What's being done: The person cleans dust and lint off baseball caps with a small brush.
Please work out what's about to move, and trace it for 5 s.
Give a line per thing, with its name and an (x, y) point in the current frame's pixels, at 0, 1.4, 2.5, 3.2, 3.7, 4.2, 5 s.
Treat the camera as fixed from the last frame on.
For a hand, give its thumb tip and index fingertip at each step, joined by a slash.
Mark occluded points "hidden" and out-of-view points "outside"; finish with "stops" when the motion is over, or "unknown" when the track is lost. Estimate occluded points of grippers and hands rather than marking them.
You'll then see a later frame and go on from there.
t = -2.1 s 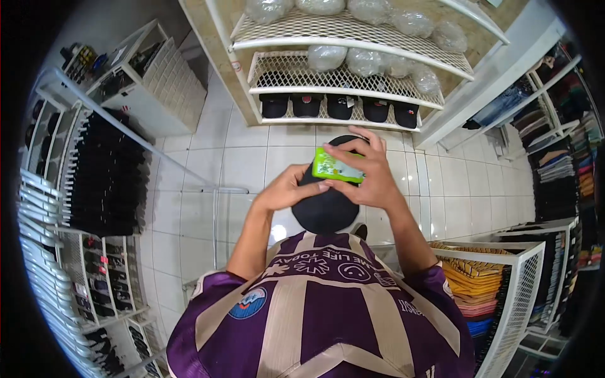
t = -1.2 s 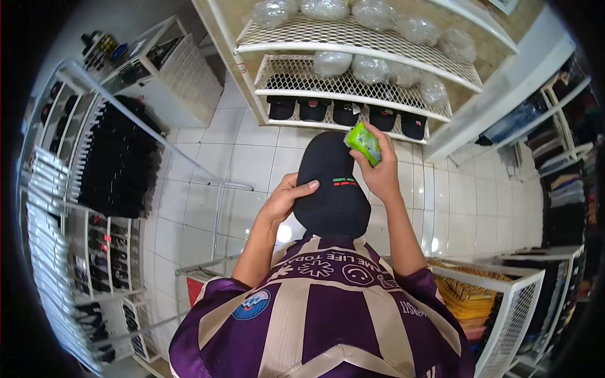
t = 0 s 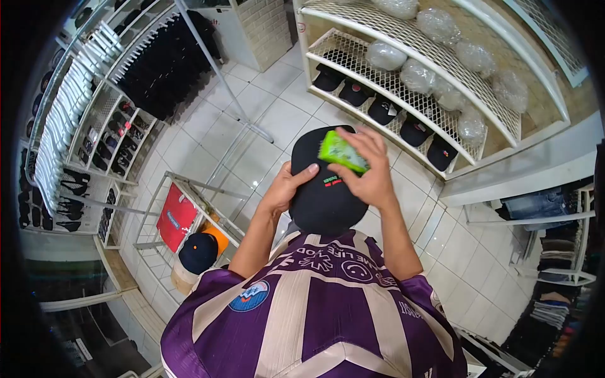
small green brush: (343, 152) (375, 166) (395, 178) (416, 161) (382, 149) (374, 155) (391, 155)
black cap with red and green lettering: (326, 183) (335, 177) (344, 167) (353, 169) (356, 188) (355, 188) (355, 181)
left hand: (315, 166)/(319, 161) (324, 166)/(326, 157) (325, 148)/(336, 152) (330, 153)/(321, 162) (348, 174)/(333, 182) (345, 171)/(334, 177) (337, 172)/(338, 150)
right hand: (333, 168)/(339, 134) (362, 176)/(377, 148) (381, 181)/(405, 156) (407, 158)/(415, 149) (373, 152)/(394, 139) (365, 155)/(386, 148) (381, 151)/(405, 154)

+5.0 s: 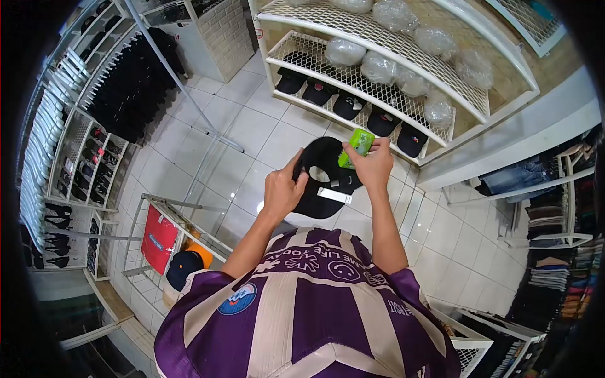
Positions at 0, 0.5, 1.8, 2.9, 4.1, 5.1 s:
small green brush: (356, 147) (379, 141) (351, 137) (388, 155) (351, 141) (299, 137)
black cap with red and green lettering: (323, 178) (309, 153) (332, 181) (310, 169) (335, 177) (298, 176)
left hand: (304, 172)/(303, 150) (286, 159)/(281, 153) (315, 189)/(329, 158) (286, 158)/(286, 148) (324, 173)/(326, 166) (295, 175)/(297, 164)
right hand: (345, 145)/(371, 145) (369, 144)/(392, 135) (344, 142)/(363, 120) (398, 151)/(390, 137) (341, 148)/(359, 126) (290, 139)/(307, 118)

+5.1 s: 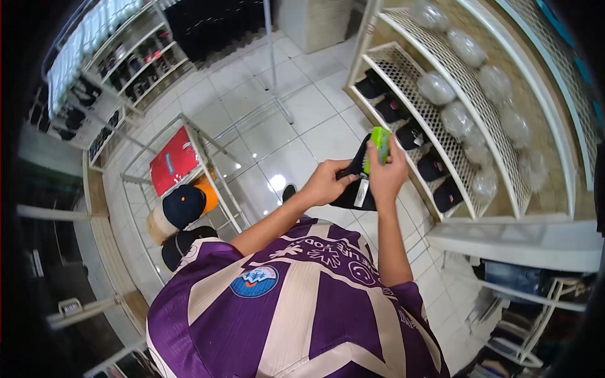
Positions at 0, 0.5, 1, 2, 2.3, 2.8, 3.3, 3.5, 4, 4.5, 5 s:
small green brush: (377, 148) (349, 131) (362, 115) (381, 134) (364, 141) (378, 133) (379, 135) (359, 142) (395, 133) (350, 134) (397, 127)
black cap with red and green lettering: (355, 181) (333, 163) (340, 151) (350, 143) (345, 165) (345, 162) (345, 161) (339, 163) (347, 162) (338, 161) (338, 144)
left hand: (354, 179)/(360, 170) (328, 152)/(334, 141) (336, 148)/(343, 141) (340, 148)/(341, 138) (346, 156)/(348, 152) (340, 158)/(336, 161) (337, 156)/(335, 161) (340, 154)/(339, 158) (336, 152)/(335, 156) (334, 151)/(333, 156) (324, 138)/(327, 142)
right hand: (370, 146)/(392, 136) (342, 132)/(362, 114) (354, 112)/(375, 102) (372, 136)/(397, 120) (354, 145)/(372, 120) (366, 136)/(392, 121) (368, 138)/(389, 123) (348, 148)/(368, 124) (382, 131)/(409, 119) (341, 141)/(359, 117) (387, 127)/(409, 116)

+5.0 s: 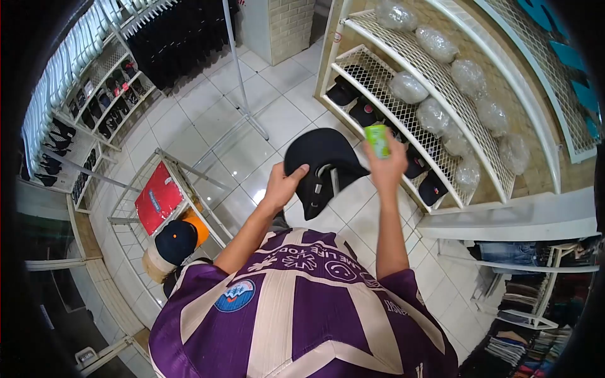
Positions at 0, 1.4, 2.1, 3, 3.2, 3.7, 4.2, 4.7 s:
small green brush: (377, 142) (432, 200) (513, 116) (509, 60) (509, 60) hidden hidden hidden
black cap with red and green lettering: (321, 168) (392, 192) (438, 117) (466, 119) (467, 164) (431, 230) (438, 197) (436, 187)
left hand: (307, 166)/(310, 167) (379, 177)/(364, 180) (423, 92)/(408, 99) (454, 99)/(437, 108) (457, 144)/(445, 151) (418, 217)/(416, 220) (422, 195)/(419, 203) (421, 196)/(428, 194)
right hand: (368, 144)/(387, 130) (419, 207)/(440, 186) (509, 115)/(522, 110) (459, 137)/(476, 152) (450, 173)/(457, 189) (416, 246)/(416, 244) (426, 218)/(436, 208) (439, 197)/(443, 188)

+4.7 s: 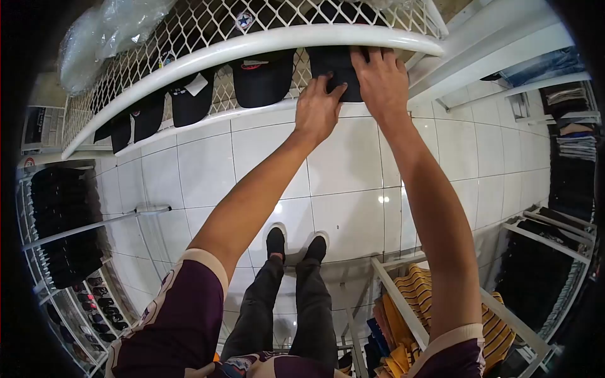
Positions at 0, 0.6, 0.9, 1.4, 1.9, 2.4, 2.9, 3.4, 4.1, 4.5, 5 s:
black cap with red and green lettering: (342, 59) (342, 41) (339, 41) (347, 30) (355, 18) hidden hidden hidden hidden hidden hidden
left hand: (336, 102)/(344, 84) (336, 105)/(346, 87) (338, 105)/(348, 91) (338, 108)/(342, 93) (316, 245)/(314, 234) (351, 360)/(357, 345) outside outside outside outside unknown
right hand: (368, 69)/(355, 45) (372, 71)/(358, 50) (356, 64)/(351, 45) (354, 59)/(353, 40) (376, 253)/(389, 238) outside outside outside outside outside unknown

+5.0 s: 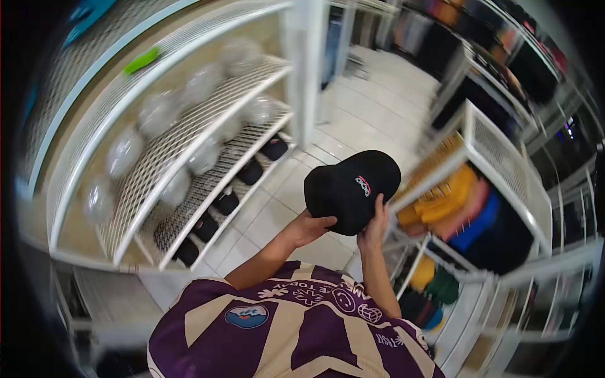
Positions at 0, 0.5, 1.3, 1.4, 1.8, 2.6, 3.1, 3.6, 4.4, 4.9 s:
small green brush: (142, 60) (142, 60) (131, 53) (144, 51) (185, 231) outside (182, 364) (210, 365) (191, 356) (183, 347)
black cap with white and pink logo: (352, 191) (253, 169) (206, 165) (206, 174) (226, 239) (251, 356) (243, 356) (249, 345) stops
left hand: (333, 218)/(342, 201) (224, 171)/(234, 164) (179, 183)/(183, 172) (178, 191)/(182, 179) (185, 267)/(199, 242) outside/(229, 374) outside/(226, 372) (229, 377)/(226, 361) outside/(240, 365) (237, 374)/(238, 359)
right hand: (381, 194)/(374, 188) (255, 134)/(252, 134) (130, 58)/(128, 39) (142, 64)/(135, 41) (199, 238)/(165, 236) outside (200, 369)/(171, 374) (221, 365)/(192, 377) (205, 363)/(173, 365) (200, 357)/(170, 355)

